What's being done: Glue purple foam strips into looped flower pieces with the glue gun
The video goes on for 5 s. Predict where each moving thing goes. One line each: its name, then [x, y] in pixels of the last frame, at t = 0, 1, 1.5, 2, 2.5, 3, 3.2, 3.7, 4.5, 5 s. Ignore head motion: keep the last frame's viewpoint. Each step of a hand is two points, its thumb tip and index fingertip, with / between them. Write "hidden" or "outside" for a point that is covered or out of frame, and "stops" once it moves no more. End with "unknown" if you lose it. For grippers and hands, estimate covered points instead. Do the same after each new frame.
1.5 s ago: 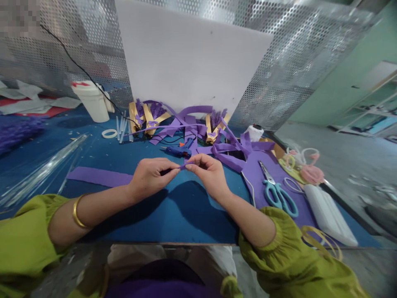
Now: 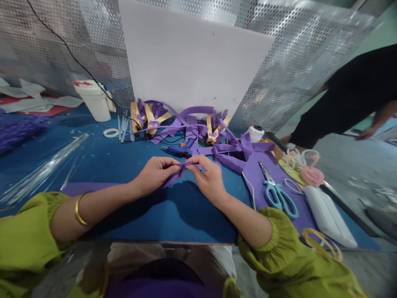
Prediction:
left hand: [182, 167]/[184, 172] [181, 170]/[184, 175] [182, 170]/[181, 180] [186, 172]/[180, 161] [182, 167]/[177, 171] [182, 168]/[179, 164] [182, 168]/[181, 169] [179, 166]/[178, 169] [183, 164]/[183, 169] [187, 174]/[181, 172]

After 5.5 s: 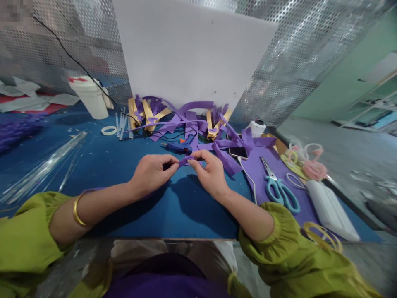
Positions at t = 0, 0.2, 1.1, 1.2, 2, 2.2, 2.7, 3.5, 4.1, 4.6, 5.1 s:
left hand: [179, 164]/[180, 167] [176, 162]/[177, 165] [183, 160]/[183, 166] [184, 162]/[184, 166] [180, 166]/[180, 172] [182, 172]/[180, 172] [176, 160]/[176, 166] [181, 158]/[180, 167] [185, 173]/[180, 168] [175, 160]/[175, 166] [180, 161]/[180, 167]
right hand: [190, 159]/[190, 161] [183, 167]/[183, 167] [184, 165]/[181, 162] [187, 162]/[184, 162] [189, 160]/[188, 163] [188, 160]/[188, 163] [182, 167]/[181, 167] [187, 161]/[185, 160] [190, 159]/[190, 160] [185, 167]/[184, 168] [182, 166]/[184, 157]

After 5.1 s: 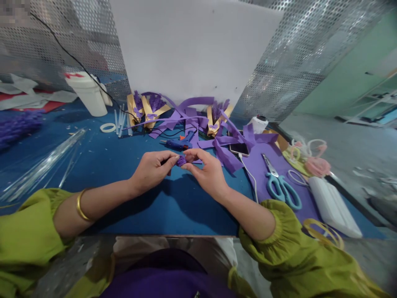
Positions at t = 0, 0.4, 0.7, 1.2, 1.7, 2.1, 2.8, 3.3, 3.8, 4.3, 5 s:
right hand: [182, 164]/[183, 154] [184, 162]/[181, 158] [189, 158]/[189, 158] [189, 158]/[190, 159] [184, 164]/[185, 162] [182, 165]/[182, 155] [185, 163]/[183, 162] [190, 159]/[190, 157] [190, 158]/[190, 158] [182, 169]/[179, 165] [183, 165]/[178, 159]

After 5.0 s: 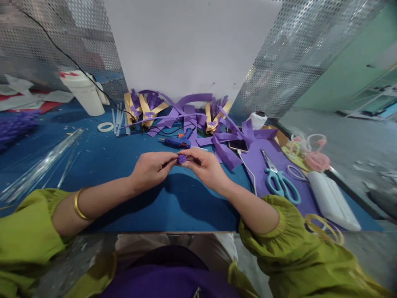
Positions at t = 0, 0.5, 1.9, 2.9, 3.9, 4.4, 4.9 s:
left hand: [176, 161]/[180, 162] [176, 155]/[179, 159] [175, 157]/[177, 163] [178, 156]/[179, 158] [175, 157]/[171, 155] [175, 156]/[175, 160] [176, 158]/[179, 159]
right hand: [181, 162]/[176, 156] [189, 156]/[186, 152] [181, 163]/[178, 153] [189, 155]/[187, 151] [188, 155]/[186, 151] [179, 166]/[177, 159] [181, 161]/[179, 156]

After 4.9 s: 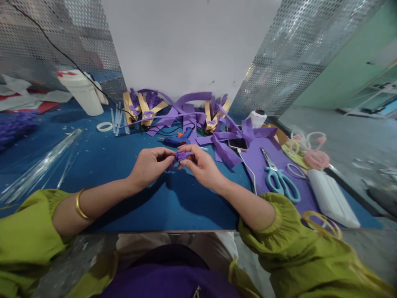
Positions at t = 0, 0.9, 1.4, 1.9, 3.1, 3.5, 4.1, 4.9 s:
pleated purple foam strip: [182, 156] [185, 157] [186, 154] [182, 157] [190, 149] [183, 145] [182, 137] [176, 138]
left hand: [176, 158]/[178, 158] [180, 166]/[181, 164] [180, 162]/[178, 163] [178, 156]/[180, 156] [180, 134]/[189, 149] [177, 118]/[201, 131] [179, 115]/[180, 136] [172, 112]/[168, 136]
right hand: [181, 161]/[179, 155] [186, 159]/[180, 153] [187, 155]/[183, 148] [181, 162]/[176, 155] [186, 152]/[184, 148] [180, 147]/[175, 143] [180, 147]/[185, 122] [170, 147]/[177, 129]

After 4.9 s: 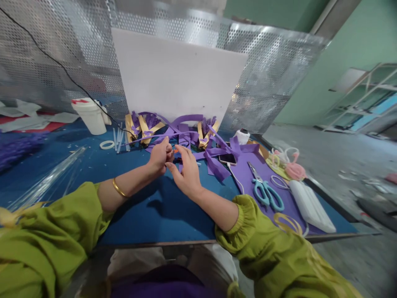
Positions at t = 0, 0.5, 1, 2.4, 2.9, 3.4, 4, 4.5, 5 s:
pleated purple foam strip: [172, 154] [171, 152] [172, 155] [171, 154] [172, 150] [175, 134] [158, 136] [154, 137] [153, 134]
long flat purple foam strip: [191, 118] [191, 118] [191, 118] [191, 118] [191, 118] [191, 118] [184, 117] [181, 120] [168, 98]
left hand: [169, 133]/[165, 153] [177, 139]/[174, 144] [168, 138]/[167, 152] [165, 137]/[161, 150] [160, 131]/[176, 143] [161, 133]/[169, 141] [151, 137]/[150, 134] stops
right hand: [167, 162]/[173, 147] [170, 161]/[175, 144] [167, 164]/[172, 147] [171, 161]/[174, 146] [170, 161]/[174, 138] [201, 129]/[202, 130] [188, 121]/[191, 117] [172, 127]/[175, 128] [173, 108]/[172, 109]

